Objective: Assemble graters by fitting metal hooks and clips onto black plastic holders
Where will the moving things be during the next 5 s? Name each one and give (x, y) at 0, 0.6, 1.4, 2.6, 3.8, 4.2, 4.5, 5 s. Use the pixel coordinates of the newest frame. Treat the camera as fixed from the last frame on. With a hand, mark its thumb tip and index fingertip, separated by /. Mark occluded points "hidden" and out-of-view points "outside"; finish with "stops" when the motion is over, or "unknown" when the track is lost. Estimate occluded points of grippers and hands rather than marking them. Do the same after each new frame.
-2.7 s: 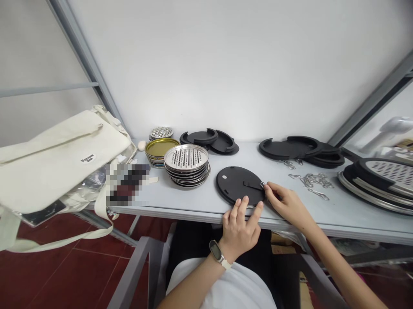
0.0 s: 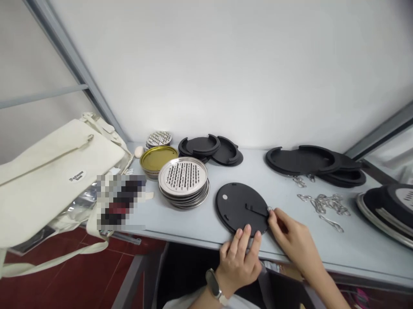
small metal hook: (269, 210) (268, 211) (269, 214) (267, 219) (263, 210) (268, 214) stops
left hand: (254, 254)/(258, 236) (257, 255)/(256, 236) (253, 255)/(257, 238) (248, 255)/(254, 238) (244, 256)/(251, 242) stops
right hand: (269, 217)/(277, 230) (267, 215)/(273, 228) (271, 216)/(279, 230) (267, 220)/(275, 234) (265, 212)/(268, 225) (268, 216)/(277, 230) (268, 217)/(277, 231) (268, 219)/(279, 233)

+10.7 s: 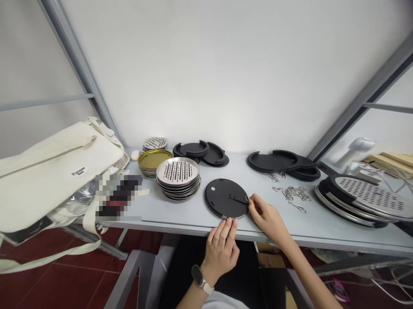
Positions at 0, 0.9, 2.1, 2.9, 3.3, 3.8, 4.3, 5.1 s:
right hand: (249, 202)/(252, 208) (249, 203)/(255, 211) (248, 203)/(256, 212) (249, 203)/(256, 212) (249, 204)/(258, 214) (250, 205)/(258, 214) (250, 203)/(256, 212) (248, 201)/(255, 211)

